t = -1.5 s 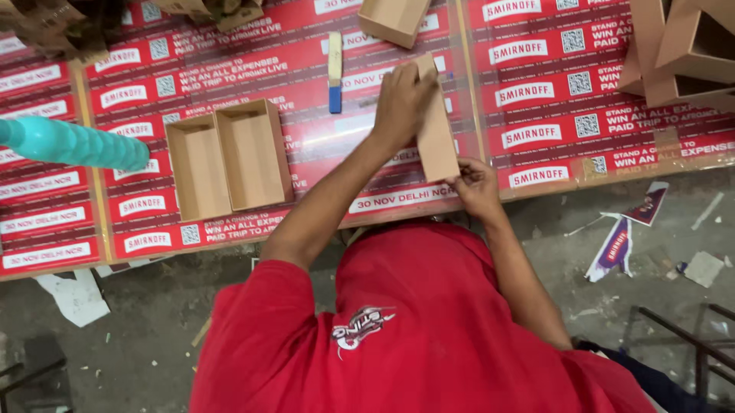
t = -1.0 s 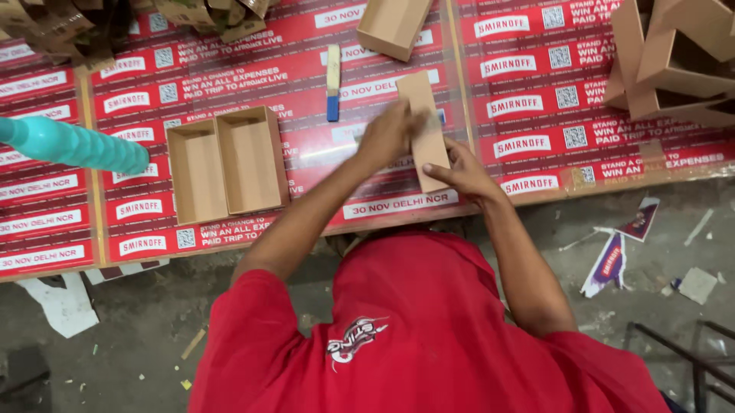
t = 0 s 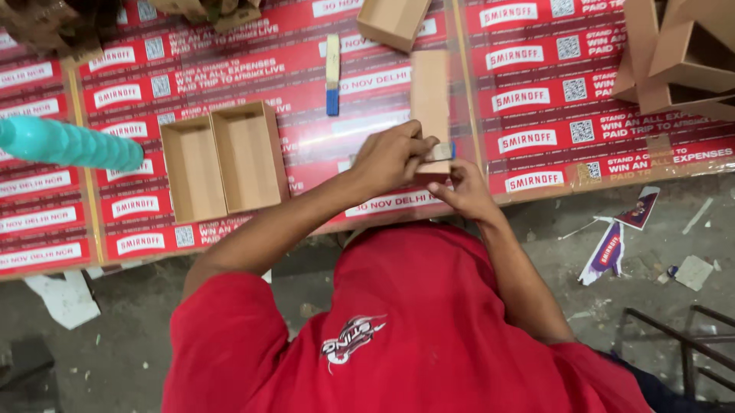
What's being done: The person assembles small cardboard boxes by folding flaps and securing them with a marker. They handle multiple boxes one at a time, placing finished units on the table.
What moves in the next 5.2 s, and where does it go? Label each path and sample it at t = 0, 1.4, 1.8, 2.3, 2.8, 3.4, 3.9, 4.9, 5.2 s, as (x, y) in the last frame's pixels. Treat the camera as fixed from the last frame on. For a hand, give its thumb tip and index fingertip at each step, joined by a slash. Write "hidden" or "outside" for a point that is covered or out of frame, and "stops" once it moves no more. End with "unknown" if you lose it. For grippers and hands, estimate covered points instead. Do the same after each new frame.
cream scraper tool with blue tip: (438, 151) (191, 181) (175, 194) (184, 195) (422, 163) (427, 113) (434, 148) (418, 87) (404, 54)
open brown cardboard box: (431, 111) (193, 157) (175, 164) (169, 160) (184, 163) stops
open brown cardboard box: (393, 19) (393, 19) outside (396, 40) (398, 127) (456, 121) (433, 116) (412, 125) (409, 119)
left hand: (416, 150)/(430, 142) (201, 189)/(199, 196) (180, 203)/(180, 206) (199, 192)/(190, 186) (403, 171)/(417, 150) (411, 116)/(424, 95) (408, 150)/(430, 131) (403, 98)/(420, 75) (385, 62)/(395, 44)
right hand: (428, 186)/(426, 167) (275, 195)/(250, 192) (352, 67)/outside (419, 108)/(429, 94) (411, 181)/(407, 172) (427, 161)/(429, 149) (417, 158)/(417, 143) (411, 179)/(410, 164) (416, 184)/(415, 159)

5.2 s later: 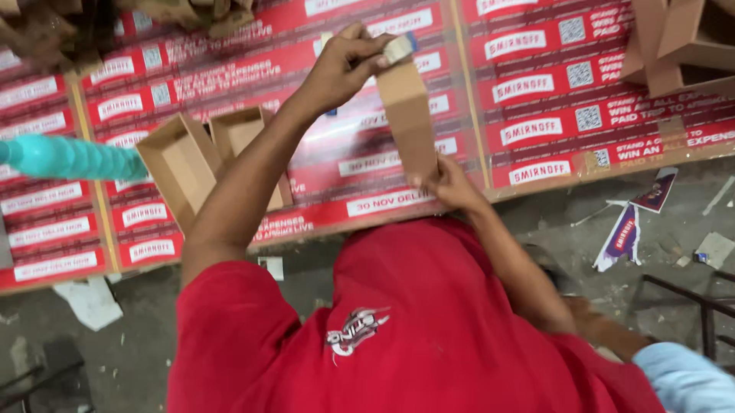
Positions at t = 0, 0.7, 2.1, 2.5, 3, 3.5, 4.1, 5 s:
cream scraper tool with blue tip: (399, 48) (395, 69) (189, 172) (200, 169) (200, 160) (232, 217) (298, 181) (434, 174)
open brown cardboard box: (408, 115) (413, 139) (233, 128) (230, 134) (220, 141) (230, 144) stops
open brown cardboard box: hidden hidden outside outside outside outside outside (415, 127)
left hand: (380, 58)/(389, 39) (378, 89)/(391, 71) (206, 172)/(200, 176) (216, 170)/(214, 178) (214, 162)/(207, 170) (249, 210)/(241, 216) (293, 185)/(307, 176) (414, 186)/(427, 164)
right hand: (418, 180)/(416, 154) (424, 173)/(420, 160) (275, 177)/(271, 178) (272, 189)/(263, 188) (278, 184)/(254, 165) outside (348, 76)/(368, 47) (433, 179)/(429, 165)

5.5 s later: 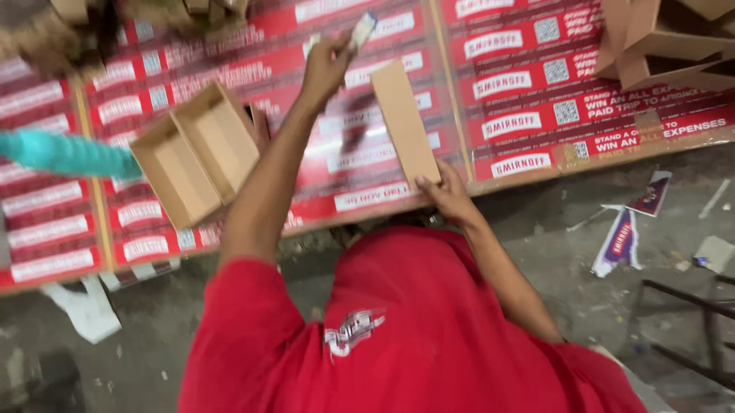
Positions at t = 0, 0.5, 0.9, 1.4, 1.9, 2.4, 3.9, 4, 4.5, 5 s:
cream scraper tool with blue tip: (362, 31) (430, 150) (406, 85) (424, 133) (376, 51) (403, 84) (387, 28) (378, 16) (432, 133) (424, 131)
open brown cardboard box: (405, 124) (402, 121) (410, 140) (406, 121) (399, 117) (406, 124) (414, 108) (407, 113) (415, 104) (419, 111)
left hand: (356, 48)/(358, 52) (400, 161)/(420, 140) (383, 94)/(398, 72) (399, 144)/(417, 121) (365, 68)/(372, 52) (381, 99)/(392, 78) (382, 33)/(381, 36) (374, 25)/(377, 15) (408, 146)/(425, 125) (397, 133)/(414, 119)
right hand: (418, 176)/(417, 155) (415, 162)/(412, 163) (417, 182)/(416, 172) (421, 174)/(420, 163) (421, 170)/(421, 150) (412, 158)/(413, 157) (423, 161)/(420, 154) (423, 165)/(420, 156) (406, 151)/(409, 136) (413, 173)/(414, 162)

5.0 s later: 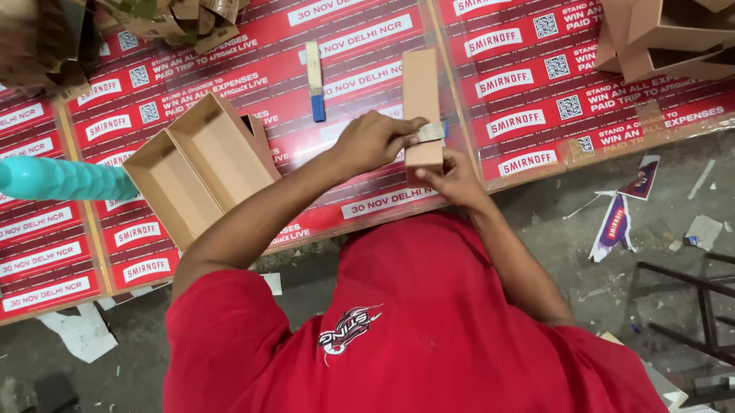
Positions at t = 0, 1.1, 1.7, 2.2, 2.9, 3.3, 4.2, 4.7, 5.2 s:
cream scraper tool with blue tip: (428, 133) (350, 189) (337, 189) (342, 199) (343, 202) (408, 162) (429, 105) (420, 89) (444, 167)
open brown cardboard box: (421, 112) (222, 119) (201, 136) (190, 151) stops
open brown cardboard box: hidden outside outside outside (439, 50) (405, 99) (430, 128) (435, 145) (428, 123)
left hand: (401, 137)/(418, 121) (352, 194)/(346, 188) (339, 195)/(328, 188) (345, 203)/(336, 194) (344, 207)/(336, 201) (393, 179)/(393, 154) (399, 116)/(422, 94) (407, 99)/(415, 84) (421, 172)/(442, 155)
right hand: (418, 175)/(418, 164) (267, 164)/(264, 165) (249, 186)/(247, 183) outside (404, 121)/(424, 105) (426, 153)/(417, 146) (444, 158)/(438, 142) (444, 180)/(441, 174) (430, 188)/(427, 177)

